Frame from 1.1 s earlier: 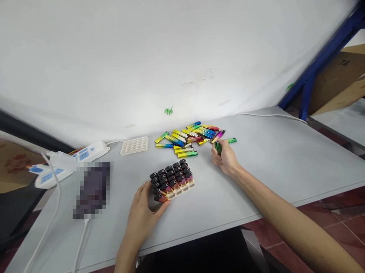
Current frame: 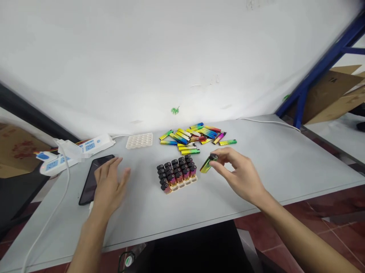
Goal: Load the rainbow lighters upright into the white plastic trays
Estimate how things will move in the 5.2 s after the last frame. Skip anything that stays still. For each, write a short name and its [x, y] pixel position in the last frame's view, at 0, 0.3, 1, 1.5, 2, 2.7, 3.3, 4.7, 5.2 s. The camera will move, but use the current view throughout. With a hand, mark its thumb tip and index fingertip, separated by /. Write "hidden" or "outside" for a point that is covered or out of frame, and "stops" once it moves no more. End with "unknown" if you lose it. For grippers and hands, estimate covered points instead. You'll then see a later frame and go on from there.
green-yellow lighter: [208, 163] [182, 184] [173, 184] stops
green-yellow lighter: [228, 143] [228, 143] [228, 143] [228, 143] [213, 146] [217, 150] [214, 149] [180, 181] [180, 181]
left hand: [128, 170]/[124, 159] [160, 197]/[150, 170] [174, 188]/[157, 169] [174, 188]/[159, 170] [173, 188]/[158, 170] [173, 188]/[161, 172] stops
right hand: [211, 164]/[210, 156] [187, 187]/[185, 180] [185, 171]/[186, 169] [234, 146]/[234, 145] [212, 135]/[209, 146] [216, 140]/[215, 155] [216, 139]/[209, 149] [207, 141]/[211, 147] [217, 136]/[219, 135]

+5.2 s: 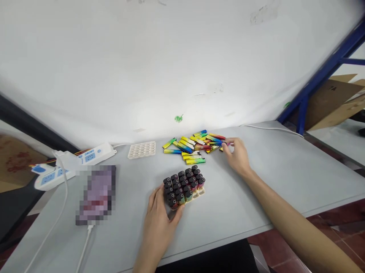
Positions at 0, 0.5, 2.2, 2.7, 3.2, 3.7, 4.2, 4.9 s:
blue-yellow lighter: [218, 142] [218, 149] [222, 154] [214, 166] [197, 192] [190, 195] [187, 194] [187, 194]
right hand: [224, 144]/[225, 143] [215, 149]/[213, 150] [225, 145]/[223, 159] [217, 159]/[218, 164] [207, 192]/[206, 184] [201, 199]/[201, 189] [212, 157]/[214, 162] [208, 160]/[211, 160]

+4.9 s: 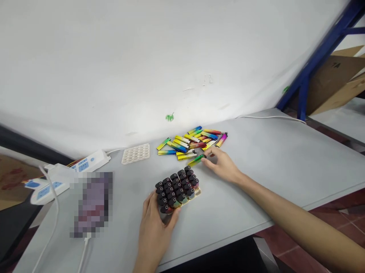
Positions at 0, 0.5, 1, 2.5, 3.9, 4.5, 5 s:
white plastic tray of lighters: [183, 201] [184, 201] [183, 201] [183, 202] [160, 217] [148, 197] [140, 174]
white plastic tray: [136, 153] [136, 153] [136, 153] [136, 153] [135, 155] [166, 140] [200, 167]
green-yellow lighter: [174, 202] [174, 202] [174, 202] [174, 202] [174, 202] [141, 201] [133, 174]
green-yellow lighter: [182, 198] [182, 198] [182, 198] [182, 198] [182, 198] [147, 194] [139, 169]
blue-yellow lighter: [190, 193] [190, 193] [190, 193] [190, 193] [190, 193] [162, 183] [149, 166]
green-yellow lighter: [196, 160] [214, 153] [218, 157] [200, 186] [178, 195] [162, 179] [151, 160]
left hand: [174, 206]/[160, 190] [174, 205]/[161, 190] [174, 205]/[160, 189] [174, 206]/[161, 188] [154, 225]/[130, 212] [145, 202]/[118, 191] unknown
right hand: [203, 159]/[206, 159] [207, 153]/[206, 153] [214, 146]/[219, 162] [202, 186]/[203, 179] [149, 161]/[150, 157] [183, 146]/[183, 146] [217, 171]/[217, 172]

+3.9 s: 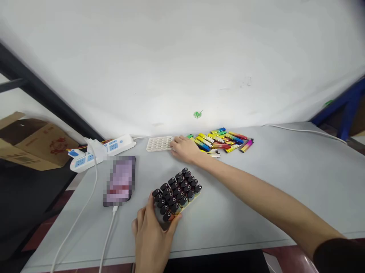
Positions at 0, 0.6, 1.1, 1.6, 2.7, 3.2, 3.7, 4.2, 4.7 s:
white plastic tray of lighters: [181, 205] [170, 184] [163, 162] [158, 145] stops
white plastic tray: [160, 143] [196, 134] [229, 166] [228, 167] [226, 165] [224, 167] [224, 168] [223, 168] [236, 179]
green-yellow lighter: [176, 209] [166, 186] [159, 161] [153, 141] stops
green-yellow lighter: [184, 202] [172, 181] [164, 158] [158, 139] stops
blue-yellow lighter: [191, 195] [176, 175] [168, 156] [159, 137] [163, 137] stops
green-yellow lighter: [198, 189] [184, 170] [174, 150] [166, 134] stops
red-yellow lighter: hidden hidden [241, 137] [241, 137] [241, 141] [244, 153] [245, 152] [246, 152] [229, 160]
left hand: [173, 212]/[152, 194] [166, 189]/[143, 173] unknown
right hand: [173, 151]/[173, 148] [211, 142]/[210, 143] [242, 174]/[240, 175] [238, 178]/[239, 175] [239, 141]/[240, 145] [242, 142]/[245, 158] [243, 141]/[245, 158] [247, 140]/[241, 154] [228, 159]/[229, 161]

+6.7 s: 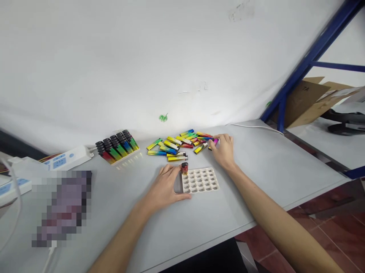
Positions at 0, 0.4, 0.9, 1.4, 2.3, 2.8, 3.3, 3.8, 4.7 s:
blue-yellow lighter: [210, 141] [213, 146] [213, 148] [213, 148] [202, 150] [190, 163] stops
white-yellow lighter: [200, 148] [200, 148] [200, 148] [200, 148] [200, 148] [200, 148] [198, 151] [204, 153] [212, 150]
right hand: [211, 140]/[213, 140] [213, 137]/[209, 142] [213, 138]/[212, 153] [213, 138]/[213, 153] [200, 148]/[202, 149] [189, 164]/[192, 161] [200, 150]/[195, 152] [202, 155]/[204, 153] [210, 141]/[213, 155]

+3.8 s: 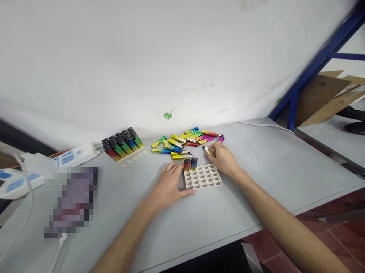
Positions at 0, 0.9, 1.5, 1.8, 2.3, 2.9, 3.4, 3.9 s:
white-yellow lighter: [209, 152] [218, 149] [217, 148] [217, 149] [211, 153] [200, 161] stops
right hand: [207, 154]/[209, 151] [215, 140]/[219, 153] [215, 140]/[218, 154] [215, 139]/[217, 153] [209, 142]/[210, 147] [198, 162]/[201, 158] [208, 150]/[202, 155] [221, 146]/[222, 143]

